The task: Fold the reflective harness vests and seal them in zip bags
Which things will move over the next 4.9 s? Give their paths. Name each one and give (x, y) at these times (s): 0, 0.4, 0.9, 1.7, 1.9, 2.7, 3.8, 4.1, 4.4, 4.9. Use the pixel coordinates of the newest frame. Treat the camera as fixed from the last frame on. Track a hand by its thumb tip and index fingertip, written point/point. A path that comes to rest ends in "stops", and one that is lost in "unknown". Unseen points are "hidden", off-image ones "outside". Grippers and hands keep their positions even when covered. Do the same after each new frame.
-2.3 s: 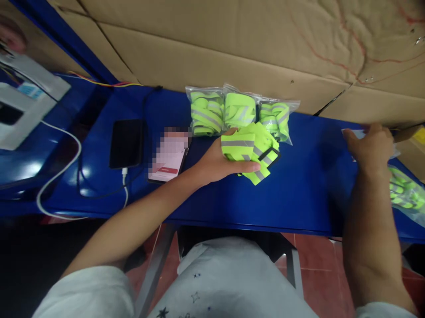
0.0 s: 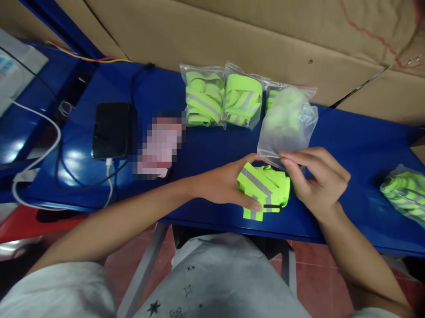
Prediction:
neon yellow reflective harness vest: (264, 188) (265, 183) (258, 165) (251, 144) (254, 145) (253, 144) (253, 147) (239, 131) (260, 148) (278, 154)
clear plastic zip bag: (287, 126) (294, 138) (297, 132) (293, 100) (298, 102) (284, 111) (287, 107) (263, 92) (288, 96) (272, 101)
left hand: (264, 215)/(274, 171) (266, 207)/(262, 172) (267, 185)/(263, 156) (259, 156)/(257, 142) (262, 157)/(258, 146) (262, 151)/(256, 147) (269, 157)/(256, 150) (257, 138)/(246, 136) (271, 167)/(252, 143) (272, 174)/(266, 131)
right hand: (281, 163)/(278, 156) (277, 159)/(274, 157) (287, 158)/(283, 154) (281, 159)/(294, 151) (282, 159)/(287, 158) (279, 157)/(286, 149) (287, 156)/(286, 157) (279, 166)/(281, 167) (268, 172)/(260, 153) (269, 167)/(268, 148)

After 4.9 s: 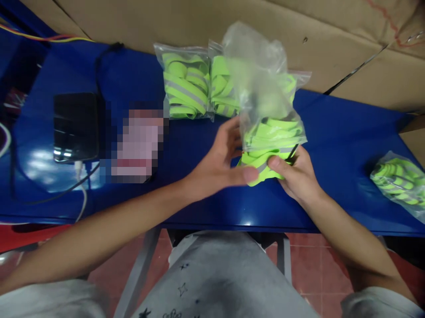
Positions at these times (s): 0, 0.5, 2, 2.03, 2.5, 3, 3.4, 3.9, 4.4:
neon yellow reflective harness vest: (271, 148) (237, 138) (222, 129) (221, 128) (220, 122) (227, 134) (236, 195) (222, 188) (230, 175)
clear plastic zip bag: (262, 87) (216, 88) (178, 96) (180, 96) (210, 108) (246, 138) (241, 189) (226, 179) (233, 167)
left hand: (265, 174)/(257, 122) (248, 133)/(230, 100) (234, 125)/(233, 121) (237, 127)/(236, 123) (244, 132)/(251, 135) unknown
right hand: (261, 162)/(260, 141) (238, 146)/(261, 138) (234, 164)/(241, 134) (235, 164)/(238, 138) (228, 178)/(232, 142) (253, 173)/(242, 153) (255, 175)/(251, 153) (256, 168)/(257, 154) (270, 148)/(274, 141)

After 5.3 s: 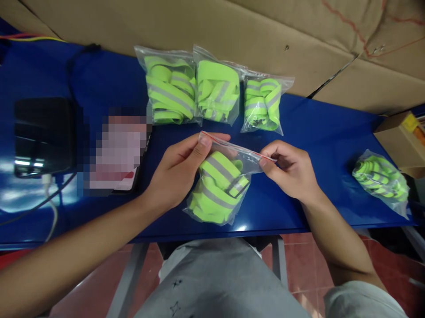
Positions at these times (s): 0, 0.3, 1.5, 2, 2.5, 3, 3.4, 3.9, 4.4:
neon yellow reflective harness vest: (218, 188) (220, 193) (234, 205) (234, 205) (236, 211) (237, 215) (237, 216) (260, 168) (327, 114)
clear plastic zip bag: (222, 179) (222, 185) (234, 201) (234, 202) (235, 207) (237, 211) (237, 212) (262, 165) (329, 116)
left hand: (213, 135)/(227, 140) (217, 140)/(228, 146) (238, 160)/(246, 157) (237, 160)/(239, 166) (240, 167)/(239, 171) (249, 185)/(250, 181) (254, 201)/(256, 185) (246, 198)/(244, 153) (237, 168)/(235, 163)
right hand: (258, 160)/(263, 166) (256, 163)/(260, 168) (251, 170)/(253, 171) (248, 171)/(252, 172) (247, 174)/(249, 176) (244, 175)/(247, 175) (241, 176)/(241, 173) (295, 128)/(294, 129) (357, 123)/(361, 116)

